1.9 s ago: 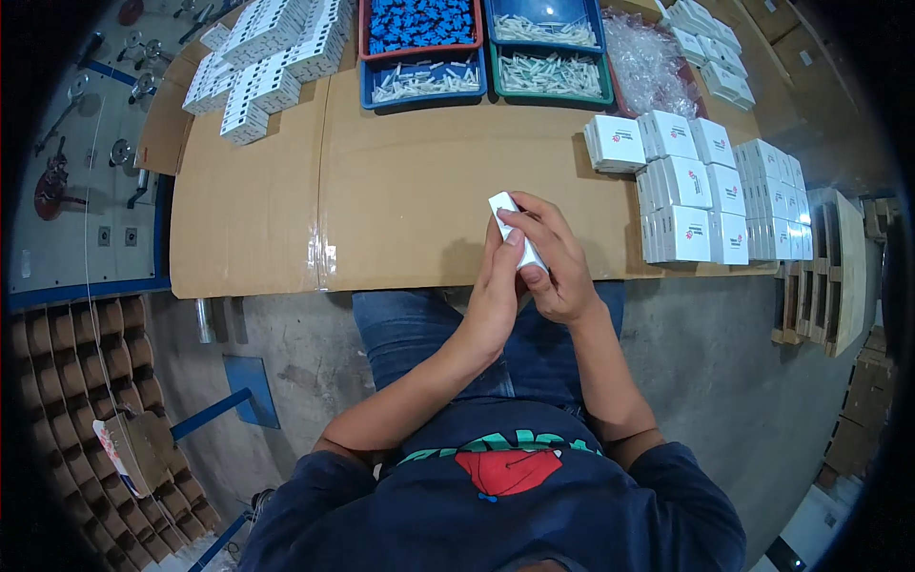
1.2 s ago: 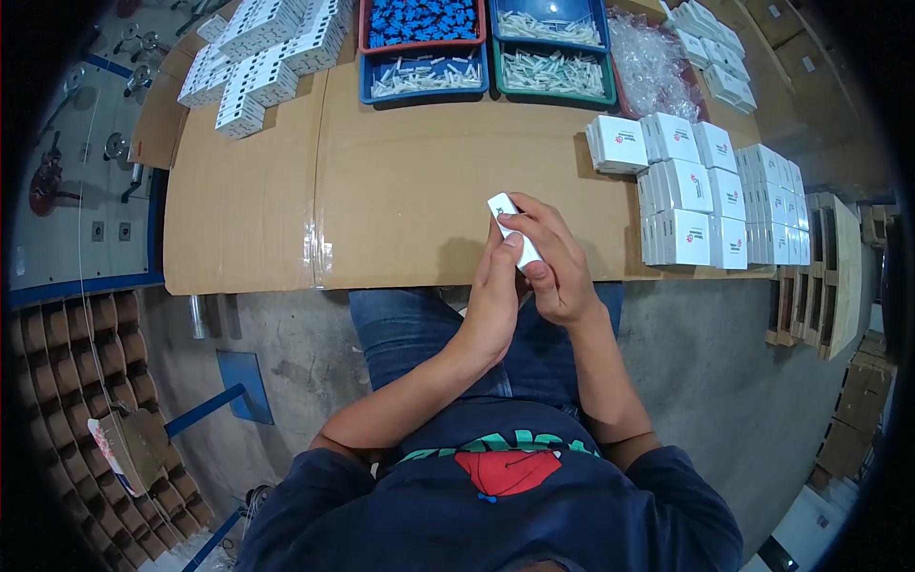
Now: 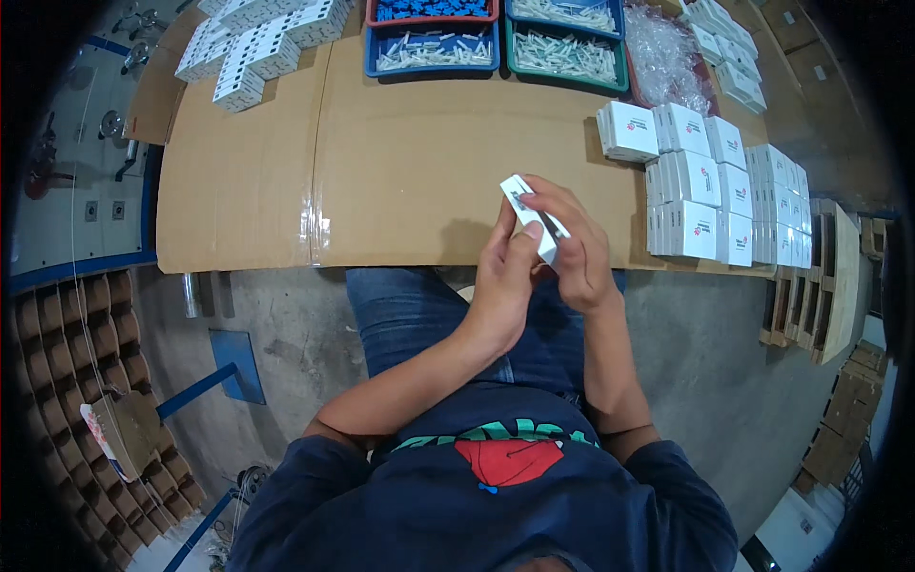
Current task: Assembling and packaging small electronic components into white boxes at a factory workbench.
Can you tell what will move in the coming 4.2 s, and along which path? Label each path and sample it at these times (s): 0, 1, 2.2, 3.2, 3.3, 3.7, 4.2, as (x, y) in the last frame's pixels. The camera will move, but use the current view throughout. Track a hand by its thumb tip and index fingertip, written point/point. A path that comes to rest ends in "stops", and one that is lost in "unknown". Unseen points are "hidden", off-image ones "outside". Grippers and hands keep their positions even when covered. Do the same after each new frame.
small white cardboard box: (535, 219) (524, 213) (496, 206) (507, 245) (511, 245) (498, 235) (518, 217)
left hand: (529, 221)/(535, 195) (524, 224)/(505, 178) (482, 187)/(495, 186) (461, 233)/(498, 193) (469, 240)/(497, 191) (469, 227)/(485, 192) (523, 224)/(478, 176)
right hand: (572, 238)/(529, 196) (527, 254)/(525, 193) (563, 214)/(532, 184) (564, 257)/(532, 221) (573, 255)/(537, 219) (568, 233)/(531, 203) (560, 241)/(545, 199)

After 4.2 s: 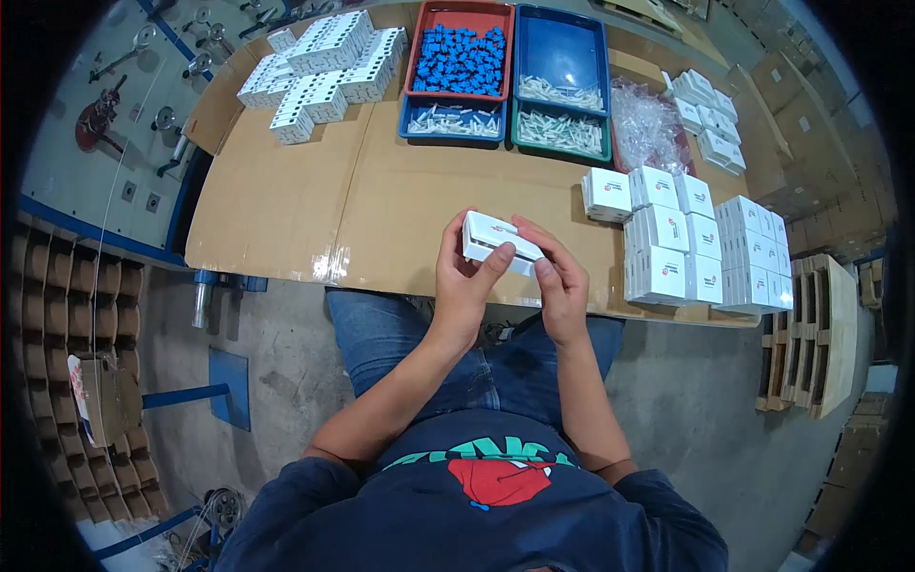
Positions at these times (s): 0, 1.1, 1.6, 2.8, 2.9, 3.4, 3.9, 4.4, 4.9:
left hand: (503, 243)/(474, 213) (494, 244)/(480, 192) (480, 219)/(511, 213) (522, 245)/(506, 219) (522, 245)/(505, 223) (521, 243)/(506, 225) (518, 242)/(509, 232) (493, 223)/(510, 238) (507, 234)/(501, 230)
right hand: (532, 260)/(522, 228) (517, 262)/(516, 220) (494, 288)/(506, 223) (526, 258)/(522, 227) (526, 256)/(522, 228) (533, 245)/(526, 231) (533, 241)/(526, 232) (548, 230)/(532, 232) (522, 253)/(527, 233)

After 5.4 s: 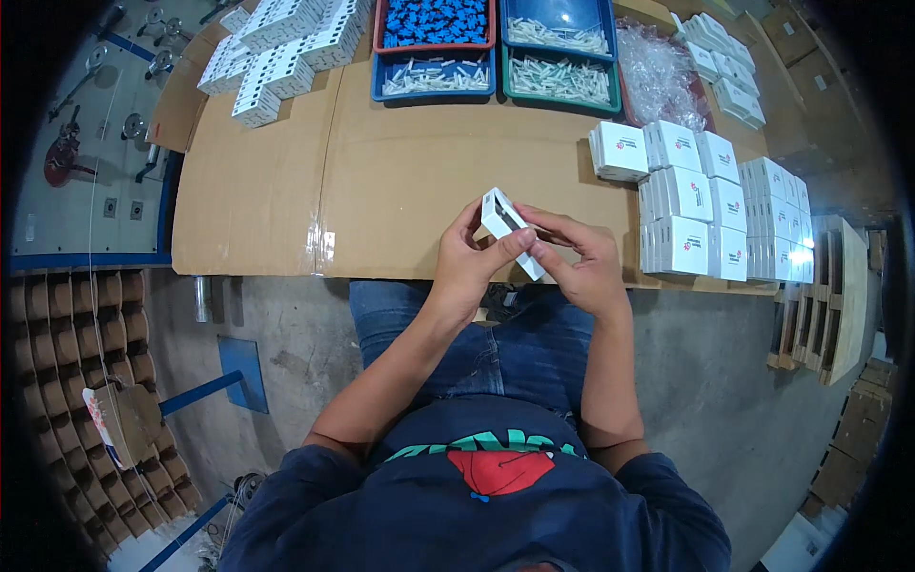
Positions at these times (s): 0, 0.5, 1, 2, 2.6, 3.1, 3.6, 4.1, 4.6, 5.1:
small white cardboard box: (512, 232) (513, 234) (497, 228) (498, 231) (516, 234) (519, 228) (526, 237) (517, 236) (486, 213) (485, 208)
left hand: (527, 234)/(510, 203) (524, 224)/(507, 206) (465, 197)/(511, 211) (468, 211)/(520, 211) (514, 249)/(495, 191) (488, 216)/(526, 216) (517, 240)/(519, 201) (534, 256)/(497, 186) (512, 252)/(470, 185) (516, 249)/(469, 194)
right hand: (529, 247)/(525, 211) (533, 242)/(523, 216) (503, 262)/(507, 193) (524, 254)/(503, 204) (539, 233)/(531, 188) (511, 284)/(518, 200) (519, 303)/(513, 209) (553, 294)/(528, 201) (502, 282)/(506, 204) (511, 267)/(507, 209)

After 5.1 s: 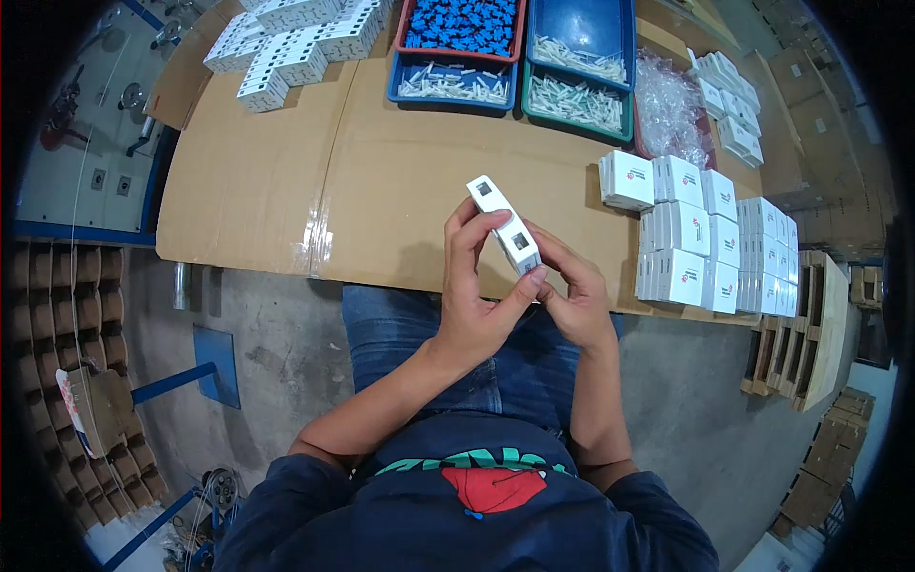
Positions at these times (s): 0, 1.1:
small white cardboard box: (506, 227) (523, 243)
left hand: (533, 271)/(496, 212) (492, 230)/(527, 228)

